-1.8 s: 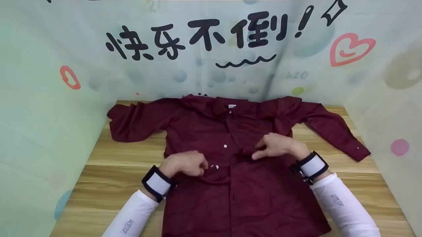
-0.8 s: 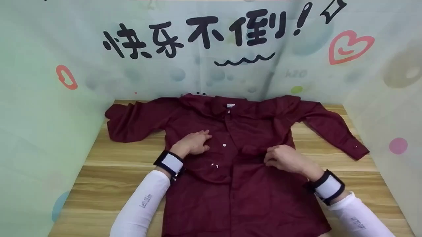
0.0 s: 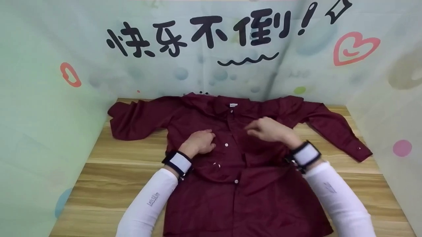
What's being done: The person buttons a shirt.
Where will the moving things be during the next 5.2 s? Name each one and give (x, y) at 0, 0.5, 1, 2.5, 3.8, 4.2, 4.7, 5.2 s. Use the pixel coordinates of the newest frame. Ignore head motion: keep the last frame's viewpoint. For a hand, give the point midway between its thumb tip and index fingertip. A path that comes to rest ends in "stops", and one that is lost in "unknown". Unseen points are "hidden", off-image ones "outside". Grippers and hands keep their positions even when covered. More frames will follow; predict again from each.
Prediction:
left hand: (214, 137) (225, 140) (215, 138) (222, 137) (222, 114) stops
right hand: (245, 128) (235, 117) (236, 116) (227, 104) (227, 114) (227, 114) (226, 114) (238, 128)

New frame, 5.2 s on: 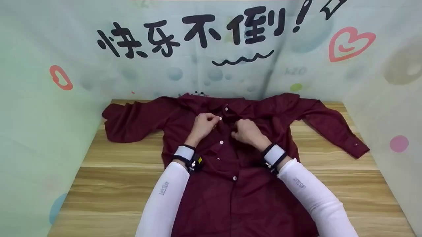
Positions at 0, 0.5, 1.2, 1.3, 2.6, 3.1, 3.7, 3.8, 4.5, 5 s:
right hand: (234, 129) (241, 130) (239, 124) (237, 123) (228, 114) (227, 114) stops

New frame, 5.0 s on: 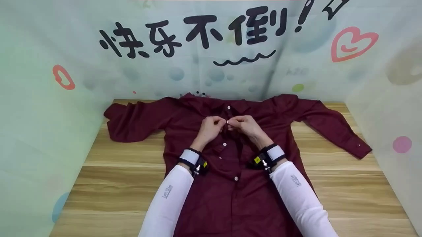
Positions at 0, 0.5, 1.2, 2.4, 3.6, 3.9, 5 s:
left hand: (224, 116) (224, 120) (212, 141) (217, 142) (212, 138) (212, 136) (218, 146)
right hand: (226, 117) (228, 119) (242, 140) (241, 127) (232, 134) (232, 129) (219, 133)

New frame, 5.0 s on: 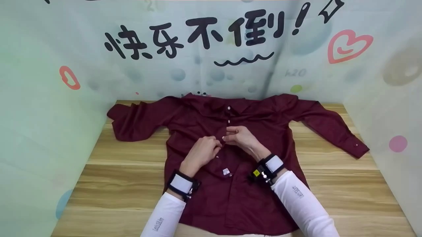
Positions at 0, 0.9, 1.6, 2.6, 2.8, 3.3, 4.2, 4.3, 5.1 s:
left hand: (220, 143) (217, 128) (218, 131) stops
right hand: (221, 130) (224, 131) (223, 130) (232, 133) (235, 136) (233, 134) (244, 130) (247, 129) (246, 127)

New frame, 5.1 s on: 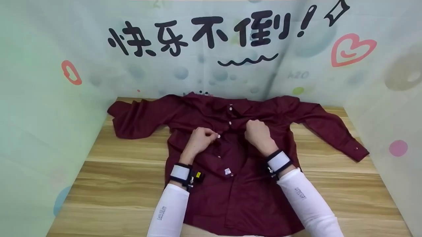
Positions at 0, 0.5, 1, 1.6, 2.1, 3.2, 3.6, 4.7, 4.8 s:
left hand: (217, 131) (219, 132) (223, 131) stops
right hand: (248, 128) (237, 131) (232, 130) (229, 130) (228, 131) (230, 130) (229, 130) (226, 133) (226, 133)

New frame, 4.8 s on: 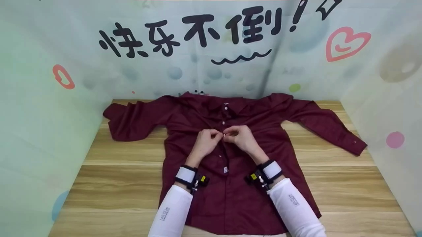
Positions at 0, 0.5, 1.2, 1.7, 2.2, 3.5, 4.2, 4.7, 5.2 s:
left hand: (222, 130) (221, 129) (220, 131) (208, 142) (207, 149) (185, 179) (212, 152) (218, 157) (212, 157)
right hand: (222, 131) (223, 130) (225, 131) (240, 135) (245, 134) unknown

